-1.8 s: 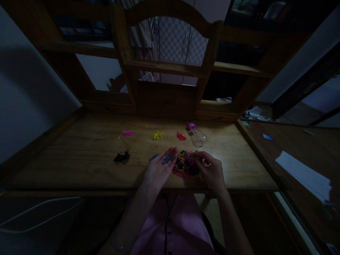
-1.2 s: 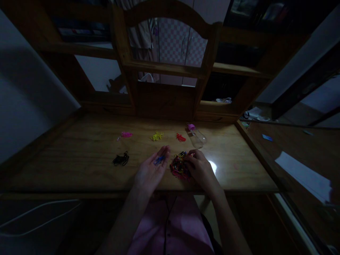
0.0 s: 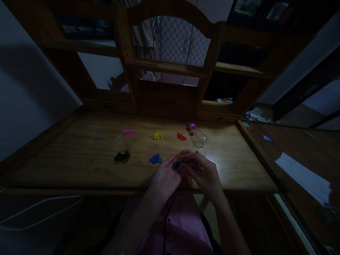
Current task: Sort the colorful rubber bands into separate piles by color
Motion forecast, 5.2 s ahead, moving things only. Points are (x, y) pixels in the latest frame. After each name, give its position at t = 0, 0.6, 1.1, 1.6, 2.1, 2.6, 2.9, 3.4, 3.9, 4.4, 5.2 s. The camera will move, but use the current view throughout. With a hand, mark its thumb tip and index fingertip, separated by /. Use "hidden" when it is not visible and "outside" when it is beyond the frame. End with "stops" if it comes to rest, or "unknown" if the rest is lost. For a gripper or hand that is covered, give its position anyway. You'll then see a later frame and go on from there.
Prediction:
bunch of blue rubber bands: (176, 165) (147, 153) hidden hidden hidden hidden hidden hidden hidden hidden hidden
black rubber band: hidden hidden hidden hidden (180, 157) (178, 155) (181, 156) (181, 156) (189, 159) (183, 157) (186, 158)
left hand: (176, 157)/(182, 151) (141, 147)/(154, 144) (153, 148)/(161, 146) (178, 165)/(180, 161) (179, 159)/(181, 156) (180, 157)/(179, 153) (183, 158)/(182, 154) (183, 157)/(181, 154) (189, 162)/(190, 158) (186, 158)/(182, 156) (186, 160)/(186, 158)
right hand: (186, 164)/(184, 158) (211, 159)/(208, 159) (218, 160)/(214, 160) (220, 160)/(215, 161) (221, 160)/(216, 162) (220, 160)/(215, 161) (196, 164)/(194, 155) (197, 157)/(195, 156) (195, 159)/(192, 157) (196, 161)/(193, 153) (194, 161)/(188, 158)

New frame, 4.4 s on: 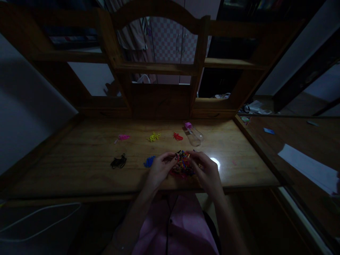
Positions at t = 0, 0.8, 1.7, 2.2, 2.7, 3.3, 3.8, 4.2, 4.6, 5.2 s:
black rubber band: (177, 157) (180, 158) (177, 156) (181, 158) (170, 155) (117, 161) (117, 160) hidden hidden hidden
red rubber band: hidden hidden (186, 157) (183, 159) (193, 156) (193, 158) (173, 160) (178, 138) (179, 137) (168, 142)
left hand: (180, 158)/(178, 156) (181, 160)/(182, 159) (180, 158)/(178, 154) (181, 158)/(181, 155) (169, 157)/(168, 153) (117, 163)/(118, 160) (112, 168)/(117, 161) (111, 165)/(116, 161) (118, 175)/(121, 168) (170, 174)/(174, 166)
right hand: (191, 160)/(187, 153) (188, 161)/(182, 158) (189, 162)/(187, 150) (187, 163)/(184, 160) (197, 158)/(196, 158) (196, 159)/(196, 158) (174, 160)/(174, 160) (180, 139)/(179, 140) (182, 137)/(181, 130) (170, 142)/(170, 139)

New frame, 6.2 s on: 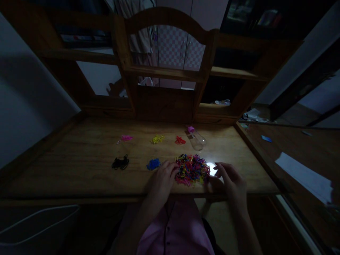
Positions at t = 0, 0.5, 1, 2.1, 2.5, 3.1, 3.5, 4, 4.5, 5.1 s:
black rubber band: hidden hidden (178, 163) (116, 163) (127, 157) hidden hidden hidden hidden hidden
left hand: (177, 169)/(181, 169) (177, 173)/(183, 166) (176, 170)/(179, 168) (120, 163)/(118, 161) (127, 157)/(125, 157) (184, 186)/(192, 186) (185, 181)/(188, 182) (183, 163)/(184, 166) (180, 161)/(179, 157) (188, 166)/(189, 162)
right hand: (220, 166)/(217, 166) (221, 171)/(219, 170) (221, 172)/(218, 171) (219, 173)/(216, 171) (219, 173)/(216, 172) (220, 174)/(217, 172) (220, 174)/(217, 173) (221, 174)/(217, 172) (221, 172)/(217, 171) (195, 168)/(192, 167)

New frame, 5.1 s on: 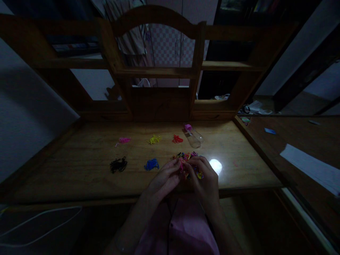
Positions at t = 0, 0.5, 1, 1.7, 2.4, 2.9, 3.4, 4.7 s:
right hand: (190, 166)/(186, 165) (196, 164)/(194, 164) (187, 171)/(187, 166) (199, 164)/(196, 161) (201, 167)/(199, 165) (197, 170)/(195, 169) (202, 165)/(201, 164) unknown

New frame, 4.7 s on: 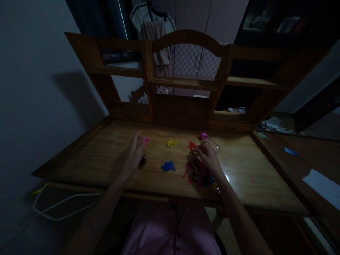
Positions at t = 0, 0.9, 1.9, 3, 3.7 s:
pink rubber band: hidden (184, 185) (184, 185) hidden (152, 139)
left hand: (145, 139)/(147, 135) (192, 147)/(193, 148) (189, 146)/(193, 144) (183, 185)/(184, 188) (155, 139)/(153, 141)

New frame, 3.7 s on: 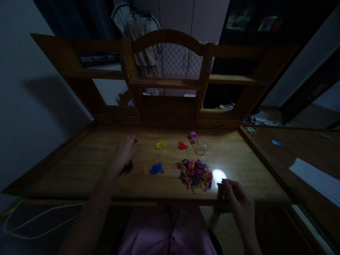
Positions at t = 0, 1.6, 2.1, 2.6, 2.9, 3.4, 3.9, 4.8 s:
small clump of dark rubber bands: hidden hidden hidden hidden hidden hidden (186, 156) (179, 155)
left hand: (142, 142)/(140, 144) (168, 163)/(168, 165) unknown
right hand: (226, 184)/(224, 181) (225, 185)/(224, 183) (224, 184)/(223, 183) (224, 184)/(222, 183) (225, 185)/(222, 183) (225, 184)/(222, 182) (225, 185)/(222, 183) (221, 177)/(219, 175)

